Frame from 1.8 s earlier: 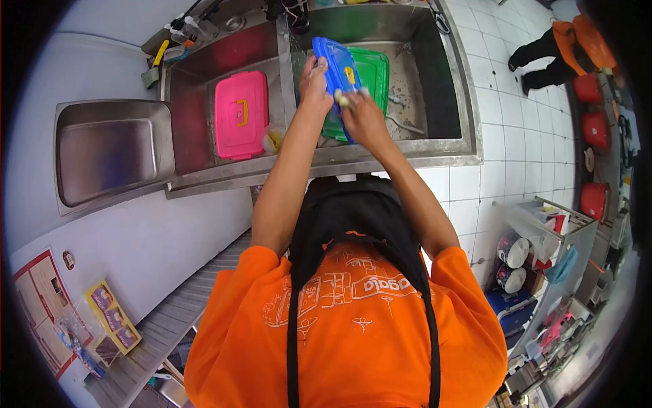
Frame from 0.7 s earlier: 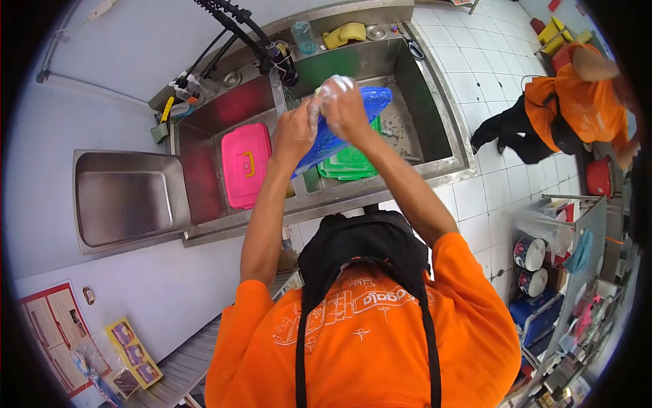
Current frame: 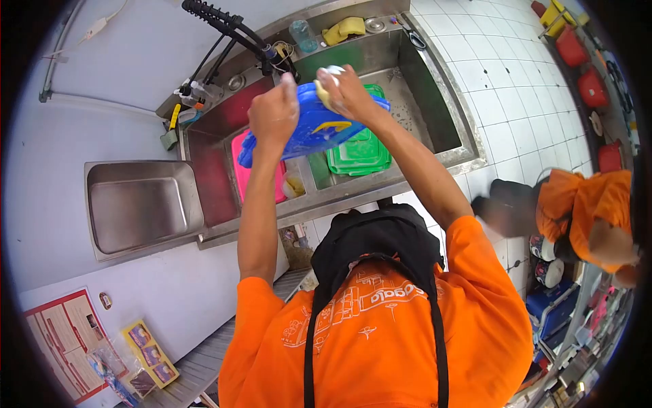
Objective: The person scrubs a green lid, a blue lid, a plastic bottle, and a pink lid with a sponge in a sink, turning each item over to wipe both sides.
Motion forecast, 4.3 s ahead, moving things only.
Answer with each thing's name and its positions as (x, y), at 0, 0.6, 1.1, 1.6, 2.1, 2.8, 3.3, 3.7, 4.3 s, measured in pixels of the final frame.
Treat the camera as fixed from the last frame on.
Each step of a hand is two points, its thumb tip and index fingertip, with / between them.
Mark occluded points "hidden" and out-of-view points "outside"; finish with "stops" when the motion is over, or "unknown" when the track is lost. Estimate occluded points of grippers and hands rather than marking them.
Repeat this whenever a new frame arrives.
blue plastic lid with yellow handle: (314, 125) (325, 141) (313, 154) (328, 127) (347, 125) (343, 97) (340, 76) (352, 93) (346, 81)
soapy yellow sponge: (324, 92) (304, 108) (381, 111) (370, 57) (362, 51) (323, 52) (334, 69) (340, 39) (391, 34)
left hand: (288, 72)/(286, 94) (267, 90)/(268, 118) (221, 131)/(237, 142) (326, 109)/(305, 113) (335, 103)/(322, 105) (292, 84)/(306, 99) (307, 66)/(312, 85) (325, 73)/(323, 89) (325, 106)/(310, 108)
right hand: (322, 80)/(322, 78) (301, 106)/(302, 97) (371, 104)/(372, 100) (367, 39)/(375, 48) (358, 48)/(370, 41) (325, 67)/(323, 53) (332, 77)/(333, 66) (336, 44)/(345, 33) (377, 15)/(374, 27)

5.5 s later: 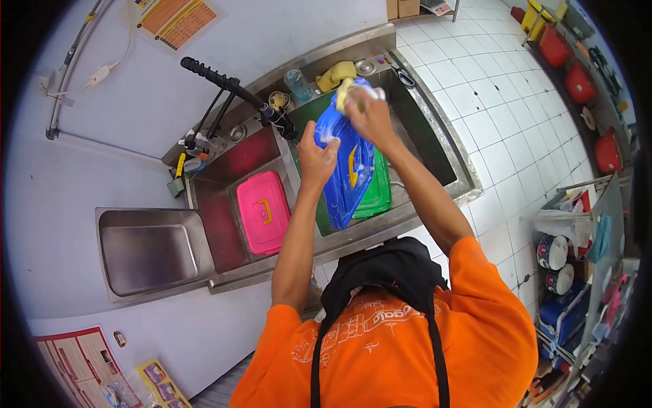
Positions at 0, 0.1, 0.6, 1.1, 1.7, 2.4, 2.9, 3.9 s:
blue plastic lid with yellow handle: (346, 158) (345, 158) (335, 165) (325, 170) (325, 176) (316, 199) (311, 195) (302, 209)
soapy yellow sponge: (345, 95) (335, 105) (341, 95) (315, 118) (292, 143) (288, 153) (293, 198) (337, 135)
left hand: (334, 135)/(329, 129) (328, 134)/(323, 128) (325, 145)/(317, 139) (314, 152)/(307, 147) (318, 165)/(309, 146) (305, 221)/(298, 191) (303, 214)/(287, 189) (283, 253)/(282, 241)
right hand: (346, 101)/(350, 91) (333, 114)/(338, 99) (344, 108)/(344, 99) (327, 131)/(321, 123) (306, 156)/(298, 143) (293, 161)/(295, 148) (309, 212)/(292, 207) (325, 136)/(325, 136)

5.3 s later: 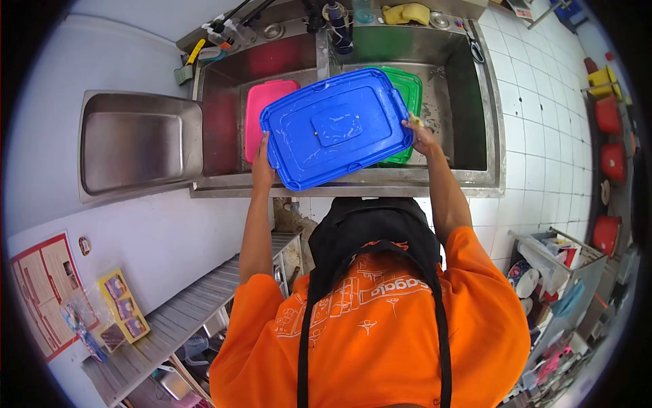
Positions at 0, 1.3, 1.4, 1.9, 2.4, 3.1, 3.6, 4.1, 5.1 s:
soapy yellow sponge: (414, 120) outside outside (428, 37) (439, 47) (435, 64) (380, 89) (367, 79) (370, 70)
clear plastic bottle of blue soap: (363, 11) (357, 8) (356, 8) (412, 9) (442, 5) (397, 69) (365, 83) (353, 70) (358, 70)
left hand: (271, 152)/(267, 127) (255, 142)/(248, 143) (255, 134)/(249, 133) (304, 118)/(300, 114) outside (397, 76)/(375, 63) (341, 82)/(368, 95) (309, 18)/(305, 20) (324, 80)/(315, 74)
right hand: (403, 118)/(402, 110) outside outside (439, 20)/(428, 18) (459, 31)/(443, 22) (432, 55)/(428, 60) (370, 76)/(374, 66) (344, 83)/(359, 65) (351, 78)/(361, 57)

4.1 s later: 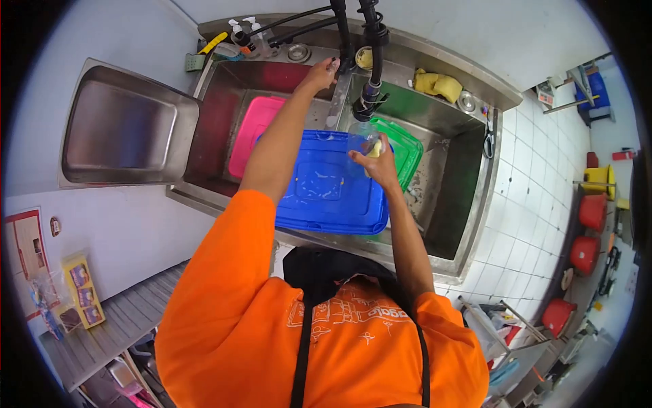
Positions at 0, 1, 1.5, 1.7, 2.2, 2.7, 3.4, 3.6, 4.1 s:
blue plastic lid with yellow handle: (322, 182) (338, 177) (337, 177) (340, 177) (336, 176) (320, 181) (312, 179) stops
soapy yellow sponge: (374, 154) (380, 140) (379, 143) (380, 145) (378, 145) (376, 145) (374, 147) (375, 148) (405, 181)
clear plastic bottle of blue soap: (364, 140) (369, 137) (367, 138) (368, 137) (367, 143) (363, 140) (363, 139) (362, 143) (389, 173)
left hand: (341, 59)/(335, 57) (331, 134)/(324, 123) (332, 135)/(323, 122) (335, 135)/(327, 123) (329, 133)/(321, 121) (312, 140)/(306, 126) (308, 121)/(301, 113) (319, 99)/(314, 96) (326, 95)/(322, 95)
right hand: (350, 152)/(372, 134) (358, 145)/(376, 122) (359, 146)/(378, 122) (359, 146)/(378, 123) (358, 143)/(377, 121) (358, 145)/(378, 121) (357, 142)/(373, 126) (359, 144)/(373, 126) (394, 173)/(400, 156)

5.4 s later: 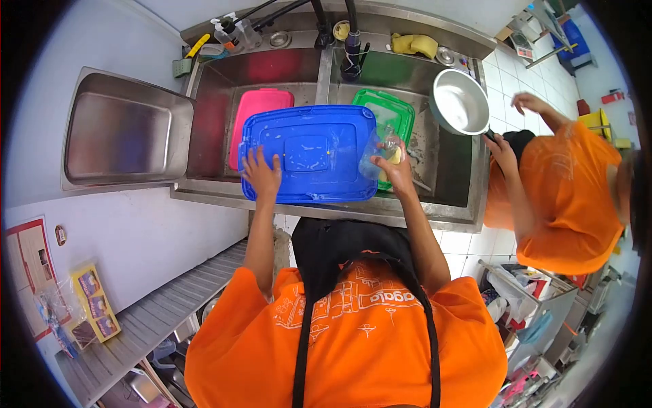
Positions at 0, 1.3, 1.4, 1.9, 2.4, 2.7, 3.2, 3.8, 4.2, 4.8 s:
soapy yellow sponge: (393, 155) (259, 131) (259, 130) (273, 140) (282, 156) (283, 149) (280, 162) (280, 162) (281, 150) (307, 152)
clear plastic bottle of blue soap: (378, 154) (222, 121) (222, 120) (241, 128) (240, 140) (244, 147) (278, 132) (300, 42) (301, 30) (301, 30)
left hand: (275, 154)/(256, 144) (226, 129)/(218, 86) (226, 129)/(220, 87) (242, 135)/(236, 96) (239, 137)/(221, 119) (238, 139)/(223, 132) (258, 152)/(268, 153) (242, 189)/(236, 184) (249, 133)/(262, 143) (245, 147)/(257, 161)
right hand: (373, 156)/(386, 137) (266, 105)/(245, 111) (266, 103)/(245, 110) (272, 114)/(258, 121) (273, 167)/(274, 145) (276, 161)/(275, 141) (261, 131)/(278, 120) (279, 45)/(309, 34) (269, 162)/(272, 140) (307, 166)/(301, 149)

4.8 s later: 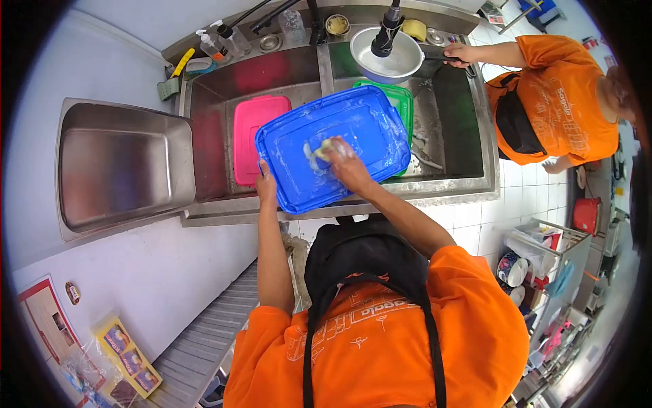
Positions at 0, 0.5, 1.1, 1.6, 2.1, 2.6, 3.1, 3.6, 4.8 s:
blue plastic lid with yellow handle: (333, 149) (325, 152) (318, 151) (312, 153) (317, 156) (315, 158) stops
soapy yellow sponge: (326, 150) (375, 130) (391, 151) (374, 142) (359, 141) (353, 138) (339, 99) (334, 94) (263, 124)
left hand: (260, 156)/(272, 170) (256, 158)/(263, 177) (248, 170)/(259, 173) (244, 186)/(256, 182) (260, 190)/(264, 182) (263, 181)/(259, 180) (256, 181)/(256, 183) (260, 179)/(259, 180) (257, 181)/(272, 177)
right hand: (332, 163)/(323, 148) (378, 139)/(381, 125) (396, 136)/(387, 135) (384, 127)/(372, 127) (354, 143)/(364, 136) (351, 141)/(356, 137) (336, 101)/(342, 99) (330, 98)/(331, 90) (259, 137)/(251, 126)

